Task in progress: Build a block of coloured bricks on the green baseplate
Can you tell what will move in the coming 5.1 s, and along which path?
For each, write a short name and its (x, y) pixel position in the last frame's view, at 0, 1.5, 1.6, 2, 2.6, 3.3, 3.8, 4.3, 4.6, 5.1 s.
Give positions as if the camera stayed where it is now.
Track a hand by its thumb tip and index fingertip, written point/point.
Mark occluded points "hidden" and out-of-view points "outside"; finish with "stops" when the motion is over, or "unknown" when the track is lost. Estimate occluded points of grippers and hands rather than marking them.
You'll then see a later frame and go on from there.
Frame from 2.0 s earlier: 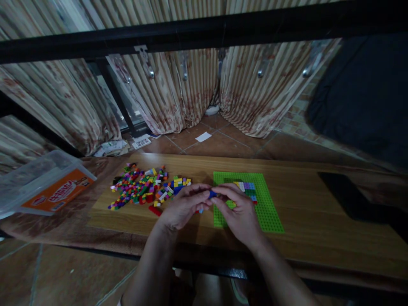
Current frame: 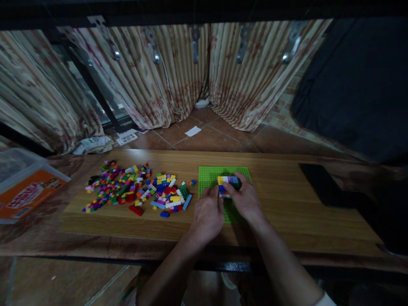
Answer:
yellow brick: hidden hidden hidden hidden hidden hidden hidden (173, 201) (177, 193) (180, 189)
left hand: (220, 198)/(222, 188) (222, 202)/(220, 186) (221, 202)/(220, 187) (215, 206)/(220, 204) (145, 173)/(153, 175) (145, 175)/(149, 177) (132, 175)/(136, 177) (105, 180)/(109, 180) (108, 186)/(113, 187) (145, 192)/(153, 183)

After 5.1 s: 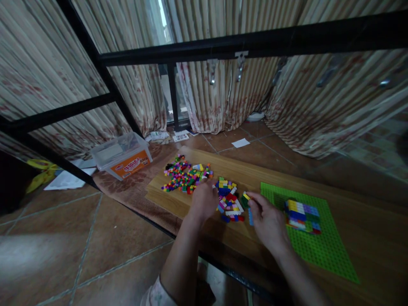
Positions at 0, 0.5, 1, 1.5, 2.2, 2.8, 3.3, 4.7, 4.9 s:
yellow brick: (247, 197) (253, 196) (241, 200) (249, 198) (242, 202) (242, 207) hidden hidden hidden
small green brick: hidden hidden (235, 190) (246, 193) (232, 193) (225, 193) hidden hidden hidden
red brick: hidden hidden hidden hidden hidden hidden hidden (290, 206) (330, 216)
left hand: (213, 188)/(219, 182) (219, 183)/(225, 180) (235, 192)/(245, 184) (249, 197)/(251, 190) (233, 196)/(241, 190) (229, 195)/(237, 186) (223, 200)/(235, 191) (290, 206)/(286, 208) (288, 208)/(286, 207)
right hand: (252, 201)/(246, 194) (260, 197)/(251, 193) (248, 205)/(243, 199) (253, 201)/(247, 197) (248, 206)/(241, 199) (255, 205)/(247, 200) (240, 215)/(235, 210) (299, 212)/(290, 206) (333, 221)/(325, 215)

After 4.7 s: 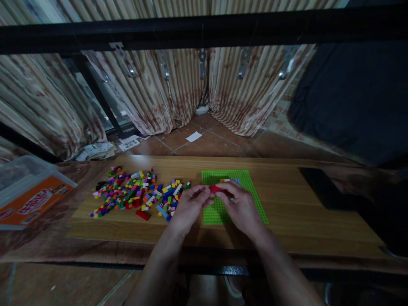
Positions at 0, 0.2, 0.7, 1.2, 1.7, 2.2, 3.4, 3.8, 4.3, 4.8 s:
red brick: (214, 189) (244, 185) (236, 192) stops
left hand: (212, 190)/(213, 191) (215, 191)/(216, 189) (222, 197)/(226, 190) (223, 198)/(227, 190) stops
right hand: (221, 191)/(215, 188) (245, 189)/(242, 186) (239, 194)/(236, 193) (238, 195)/(236, 194) (239, 193)/(235, 192) (237, 195)/(235, 193) stops

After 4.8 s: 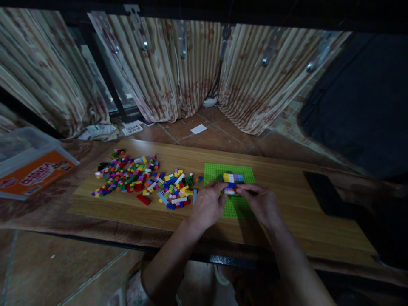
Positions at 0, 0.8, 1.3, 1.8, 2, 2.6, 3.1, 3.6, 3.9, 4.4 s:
small purple brick: hidden hidden hidden hidden hidden hidden (176, 182) (198, 191) (199, 193) (209, 187)
left hand: (224, 195)/(229, 186) (187, 170)/(188, 162) (152, 167)/(153, 162) (145, 186)/(152, 182) (140, 184)/(145, 180) (145, 190)/(149, 187) (177, 182)/(181, 179) (202, 188)/(200, 185) (200, 191)/(200, 185) (198, 187)/(198, 181)
right hand: (236, 189)/(236, 187) (253, 174)/(251, 178) (205, 191)/(202, 191) (196, 197)/(192, 197) (196, 199)/(192, 196) (192, 202)/(187, 197) (193, 193)/(191, 182) (193, 194)/(191, 188) (192, 196)/(191, 193) (202, 192)/(199, 184)

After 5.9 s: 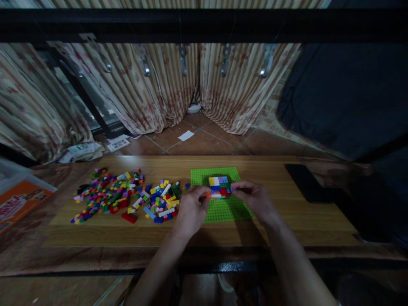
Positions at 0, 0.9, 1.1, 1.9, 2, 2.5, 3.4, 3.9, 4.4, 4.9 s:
small purple brick: (233, 189) (219, 194) stops
left hand: (208, 198)/(213, 194) (211, 197)/(216, 193) (211, 197)/(216, 194) (210, 196)/(215, 194) (210, 197)/(215, 194) (212, 196)/(217, 196) (207, 200)/(211, 186) (142, 178)/(141, 174) (125, 182)/(125, 180) (141, 182)/(139, 178)
right hand: (230, 190)/(231, 187) (221, 194)/(217, 195) (221, 193)/(217, 197) (221, 193)/(216, 190) (221, 193)/(216, 191) (221, 193)/(218, 195) (228, 183)/(227, 182) (204, 190)/(202, 187) (184, 210)/(181, 207) (182, 206)/(178, 201)

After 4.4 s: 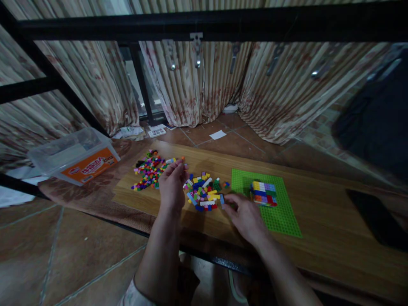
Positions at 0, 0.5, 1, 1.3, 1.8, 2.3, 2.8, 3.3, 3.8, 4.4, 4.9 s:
small red brick: hidden hidden hidden hidden hidden hidden hidden (184, 182) (217, 189) (222, 185) (225, 192)
left hand: (185, 164)/(182, 162) (195, 168)/(193, 164) (192, 166)/(188, 163) (179, 164)/(176, 162) (143, 168)/(142, 166) (162, 187)/(163, 179) (163, 192)/(163, 185) (186, 186)/(185, 182) (215, 193)/(219, 186) (227, 186)/(224, 188) (226, 187)/(229, 190)
right hand: (224, 204)/(220, 201) (221, 199)/(218, 194) (229, 198)/(221, 196) (224, 200)/(217, 199) (215, 195)/(213, 192) (217, 195)/(215, 193) (216, 196)/(214, 195) (214, 192)/(209, 190) (221, 185)/(216, 182) (225, 187)/(222, 182) (225, 186)/(224, 184)

